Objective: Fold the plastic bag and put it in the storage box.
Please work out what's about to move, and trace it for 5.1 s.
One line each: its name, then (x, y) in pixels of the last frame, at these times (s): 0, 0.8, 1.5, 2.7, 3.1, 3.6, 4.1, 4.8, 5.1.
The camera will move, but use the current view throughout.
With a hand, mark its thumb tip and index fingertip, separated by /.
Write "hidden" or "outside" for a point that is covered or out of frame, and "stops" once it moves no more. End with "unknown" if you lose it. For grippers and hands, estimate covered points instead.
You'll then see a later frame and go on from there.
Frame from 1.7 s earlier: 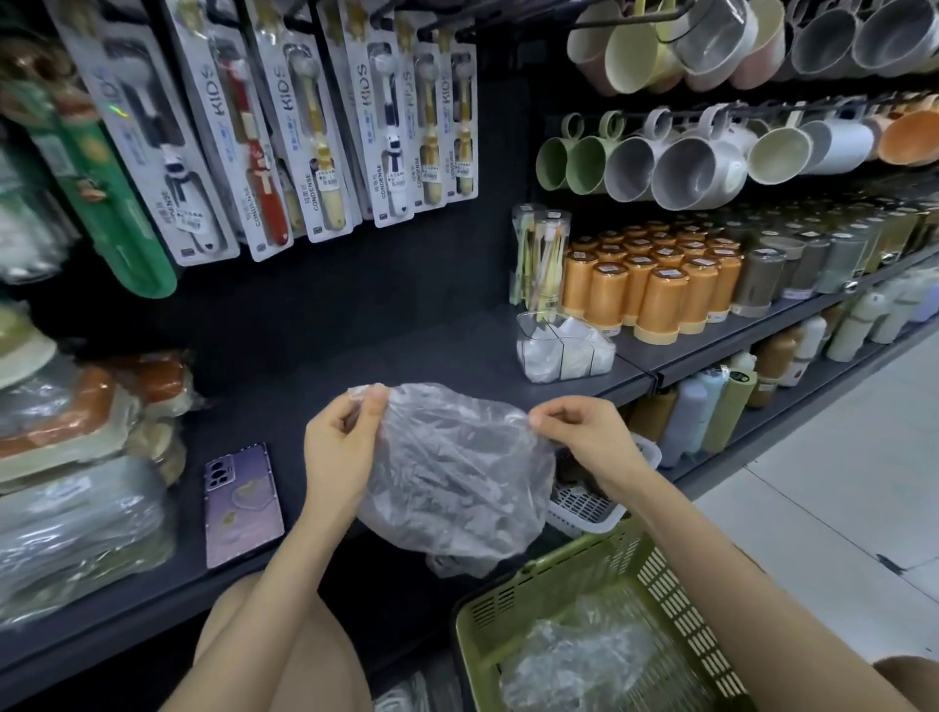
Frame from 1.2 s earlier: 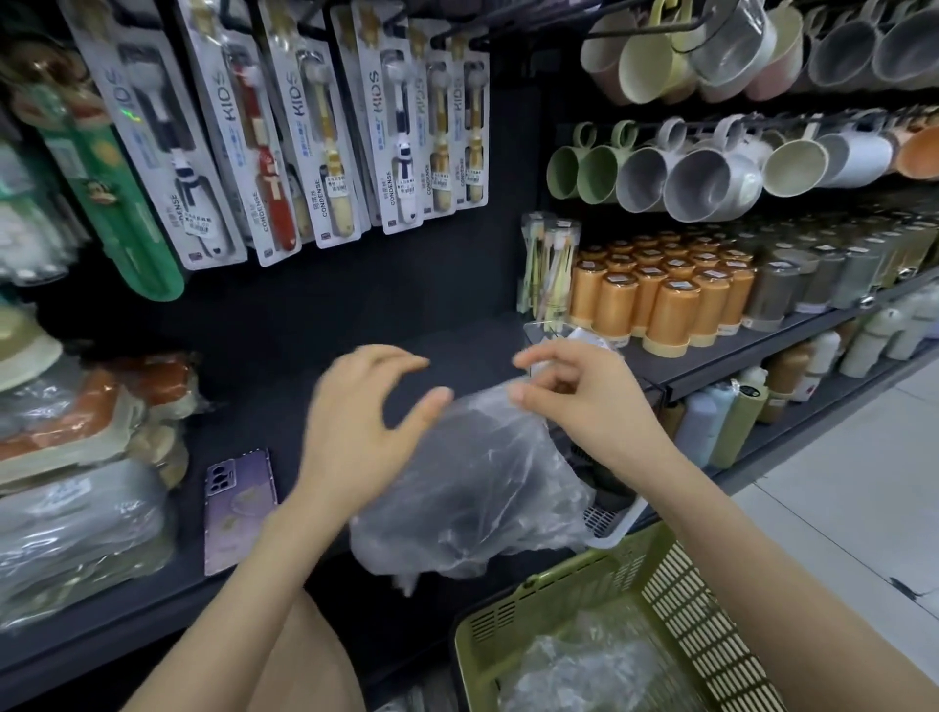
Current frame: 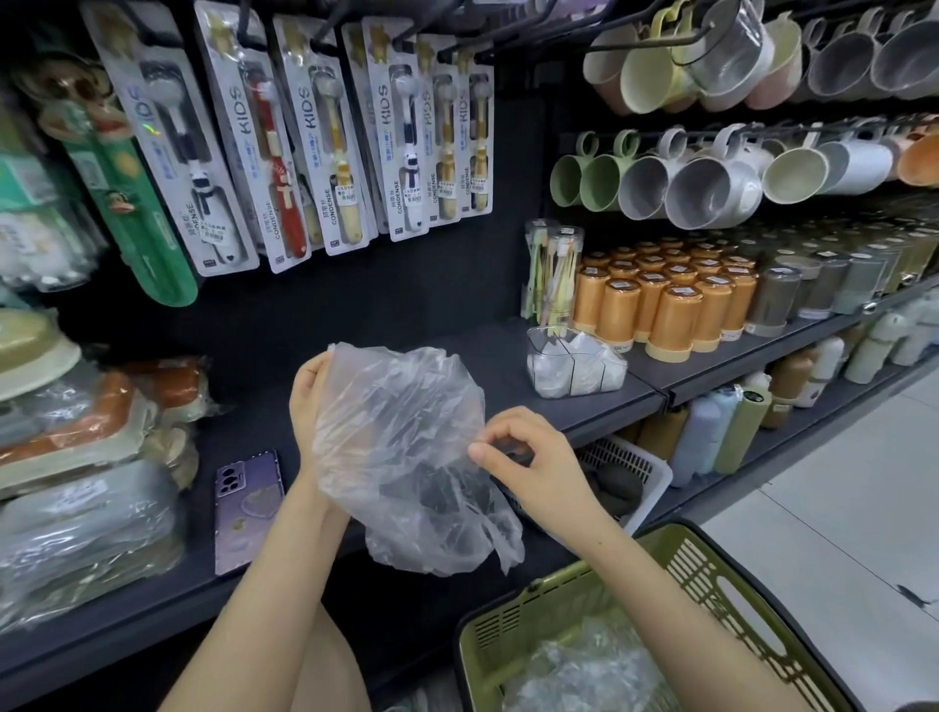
translucent plastic bag: (411, 458) (401, 482) (414, 422) (428, 418) (420, 422) (426, 428) (427, 439) (419, 446) (405, 445)
left hand: (339, 355)/(339, 355) (309, 364)/(318, 367) (313, 364)/(322, 370) (342, 425)/(343, 427) (334, 453)/(330, 451) (338, 460)/(330, 459) (344, 459)/(339, 470) (347, 494)/(334, 474) (341, 454)/(333, 446)
right hand: (466, 450)/(472, 456) (544, 423)/(557, 438) (523, 328)/(527, 326) (518, 436)/(521, 434) (538, 431)/(533, 428) (541, 444)/(545, 449) (536, 416)/(541, 418) (346, 428)/(345, 411) (369, 433)/(368, 418)

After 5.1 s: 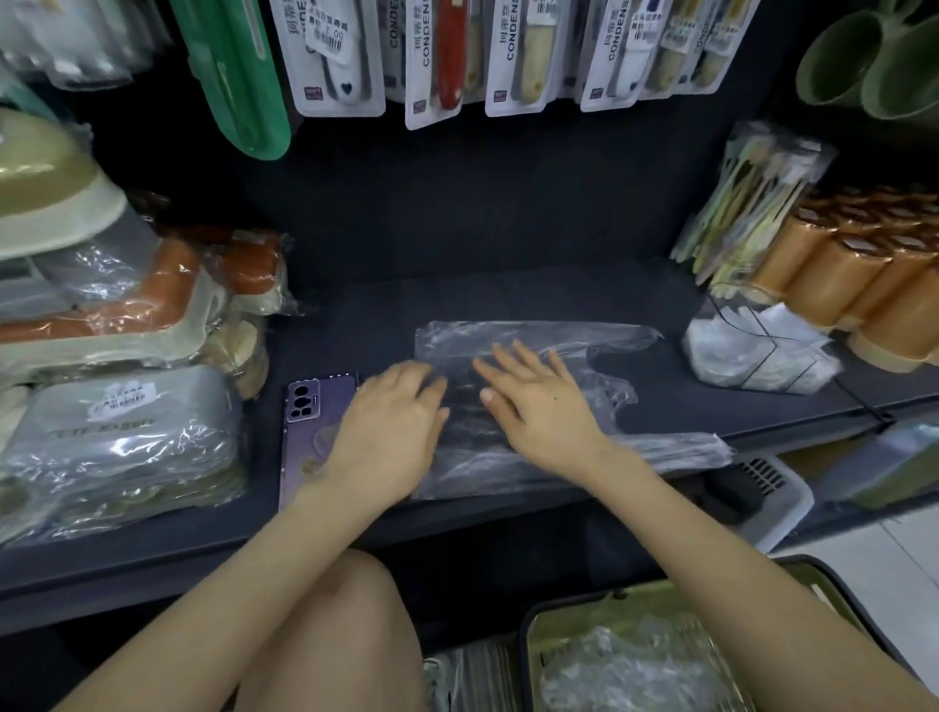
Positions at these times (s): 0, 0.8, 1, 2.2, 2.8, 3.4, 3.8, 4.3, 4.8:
translucent plastic bag: (521, 411) (508, 414) (505, 416) (566, 425) (539, 418) (540, 414) (553, 414) (560, 418) (563, 401)
left hand: (441, 407)/(428, 388) (474, 341)/(454, 316) (469, 347)/(447, 316) (441, 393)/(459, 411) (444, 396)/(433, 377) (511, 411)/(496, 359) (510, 419)/(485, 363) (510, 418)/(484, 365) (511, 438)/(495, 414)
right hand: (480, 388)/(474, 361) (494, 340)/(504, 306) (513, 354)/(515, 324) (609, 459)/(621, 488) (558, 396)/(577, 414) (561, 387)/(574, 401) (566, 359)/(563, 337) (627, 413)/(619, 371) (594, 424)/(593, 436)

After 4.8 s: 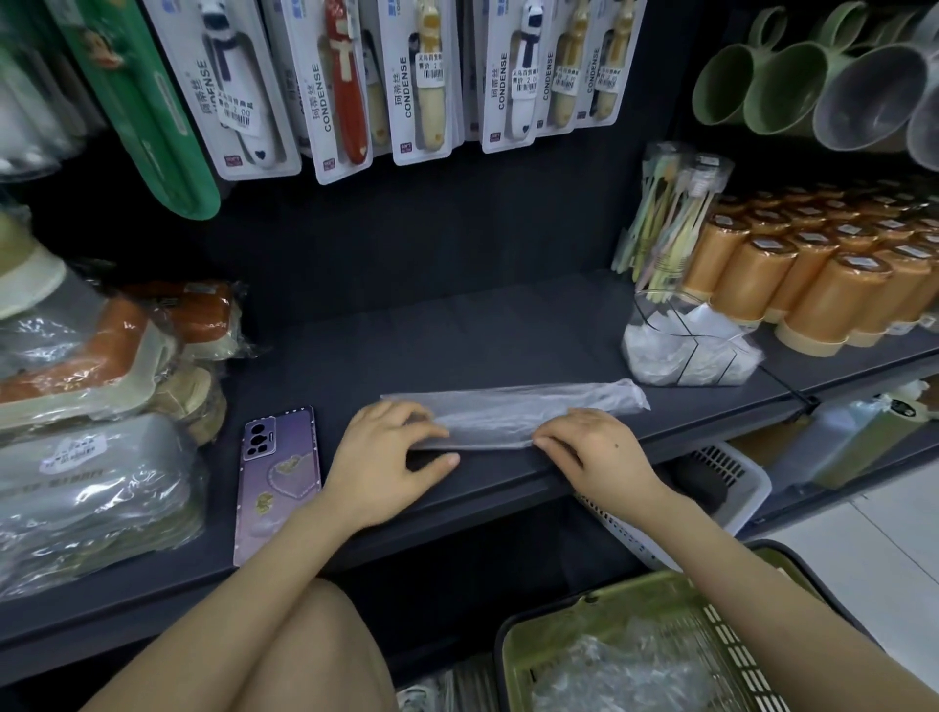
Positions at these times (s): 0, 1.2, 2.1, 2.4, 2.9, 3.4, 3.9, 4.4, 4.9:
translucent plastic bag: (506, 414) (490, 404) (510, 413) (527, 436) (517, 400) (481, 396) (483, 419) (505, 445) (501, 450)
left hand: (456, 453)/(446, 433) (469, 411)/(454, 374) (469, 414)/(462, 373) (516, 439)/(510, 415) (518, 413)/(522, 399) (501, 418)/(503, 392) (448, 380)/(447, 376) (505, 419)/(509, 393) (499, 428)/(494, 393)
right hand: (536, 432)/(539, 444) (532, 378)/(530, 376) (591, 405)/(604, 404) (603, 457)/(627, 468) (612, 349)/(584, 383) (517, 406)/(519, 415) (514, 426)/(515, 432) (529, 434)/(523, 442) (525, 440)/(518, 430)

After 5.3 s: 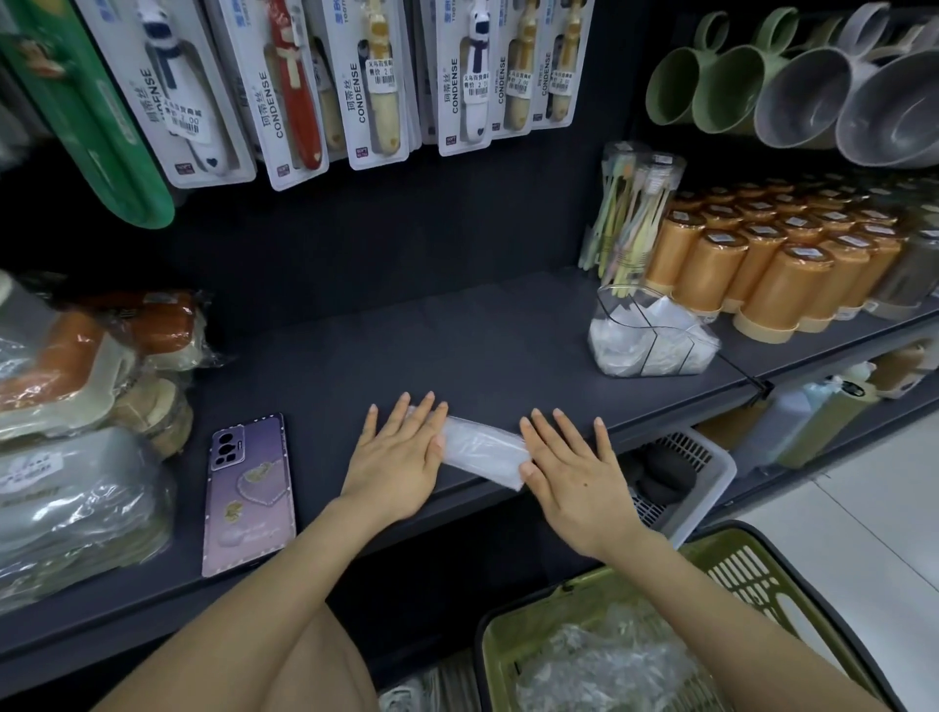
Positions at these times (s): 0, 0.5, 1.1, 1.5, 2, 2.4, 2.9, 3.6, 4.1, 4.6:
translucent plastic bag: (478, 451) (469, 446) (491, 471) (492, 461) (503, 458) (536, 459) (641, 398) (628, 350) (591, 400) (593, 412)
clear divided storage box: (651, 335) (651, 335) (651, 335) (651, 335) (651, 335) (651, 335) (651, 335) (654, 365) (643, 398) (633, 412)
left hand: (438, 426)/(441, 393) (431, 421)/(417, 378) (493, 432)/(511, 456) (499, 472)/(505, 442) (503, 449)/(519, 434) (544, 466)/(535, 418) (599, 361)/(581, 312) (632, 394)/(613, 304) (617, 445)/(606, 331) (608, 465)/(594, 346)
right hand: (524, 450)/(526, 427) (509, 458)/(522, 504) (533, 410)/(574, 425) (543, 371)/(547, 412) (531, 447)/(521, 440) (580, 436)/(561, 404) (670, 368)/(673, 375) (646, 323)/(649, 319) (619, 382)/(611, 372) (602, 394)/(597, 373)

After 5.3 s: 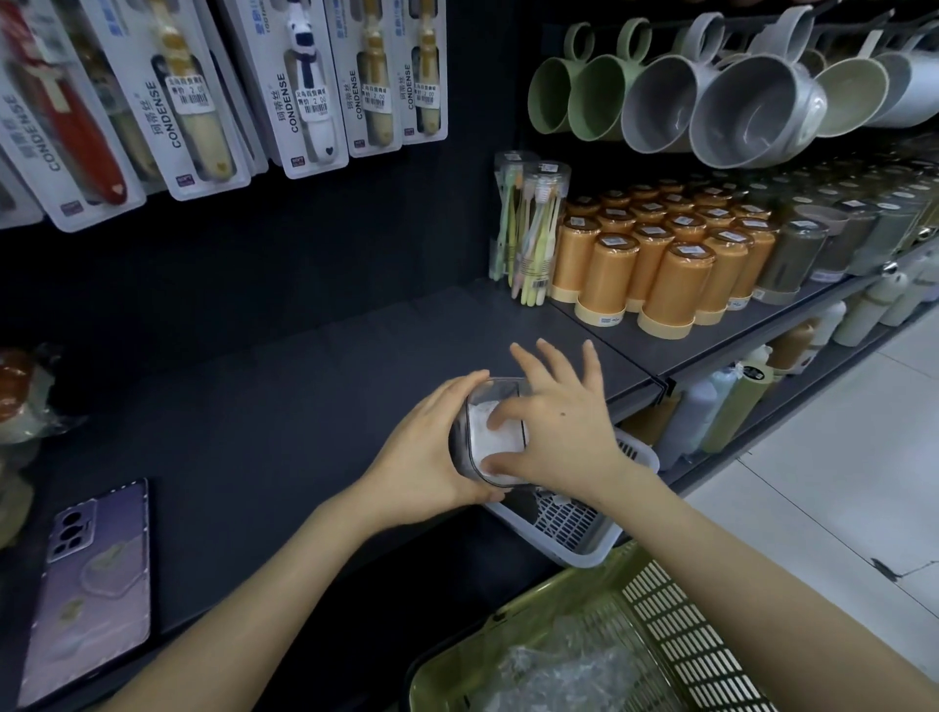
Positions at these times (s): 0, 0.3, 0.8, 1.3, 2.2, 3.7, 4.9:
translucent plastic bag: (494, 437) (483, 419) (478, 386) stops
translucent plastic bag: (565, 674) (565, 674) (565, 674) (565, 674) outside (330, 540) (270, 571)
clear divided storage box: (525, 435) (516, 416) (514, 373) (506, 379) stops
left hand: (509, 496)/(490, 370) (497, 473)/(471, 356) (484, 396)/(442, 324) (442, 506)/(434, 462) (442, 501)/(438, 456) (195, 411)/(206, 434) (237, 346)/(214, 393)
right hand: (481, 470)/(493, 434) (474, 428)/(482, 383) (590, 576)/(599, 575) (552, 707)/(582, 676) (544, 648)/(562, 682) (434, 529)/(413, 511) (393, 681)/(403, 515)

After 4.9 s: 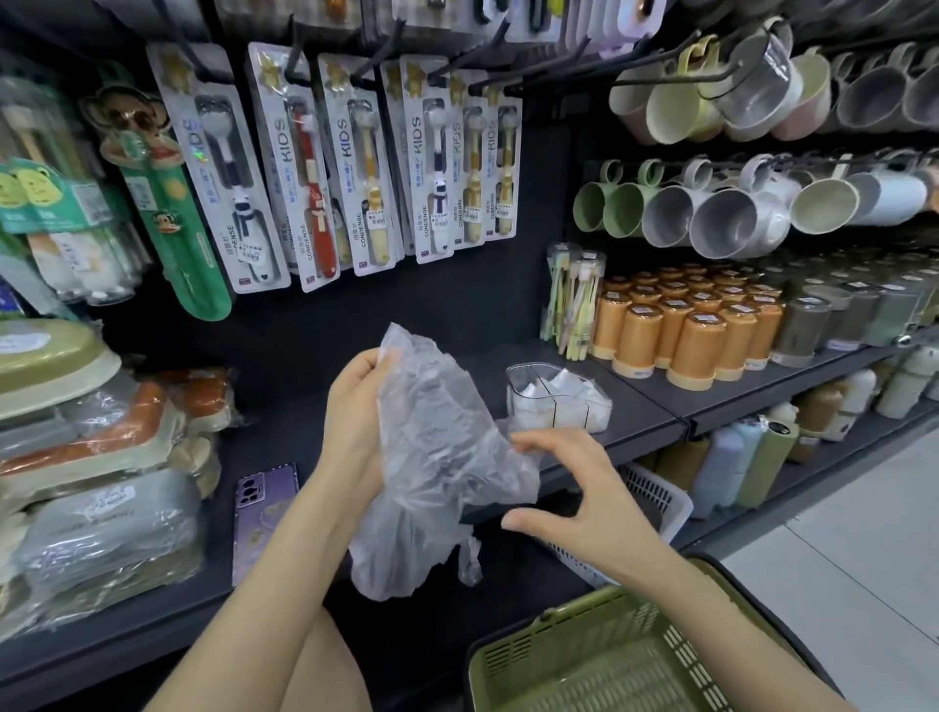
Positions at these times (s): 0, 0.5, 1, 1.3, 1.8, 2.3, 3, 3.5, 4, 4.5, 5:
translucent plastic bag: (433, 462) (397, 479) (436, 469) (450, 481) (456, 454) (451, 454) (425, 442) (435, 422) (442, 441) (430, 464) (430, 473)
left hand: (411, 352)/(404, 373) (323, 352)/(319, 362) (346, 372)/(345, 381) (419, 362)/(418, 376) (399, 438)/(390, 452) (359, 441)/(363, 461) (356, 438)/(364, 438) (325, 443)/(328, 444) (367, 468)/(358, 472) (352, 449)/(358, 452) (361, 411)/(357, 418)
right hand: (498, 523)/(502, 444) (532, 500)/(558, 501) (589, 393)/(616, 447) (453, 397)/(482, 346) (451, 355)/(467, 376) (459, 356)/(481, 372) (479, 413)/(487, 408) (539, 438)/(543, 430) (565, 459)/(562, 435) (522, 416)/(525, 404) (493, 417)/(503, 417)

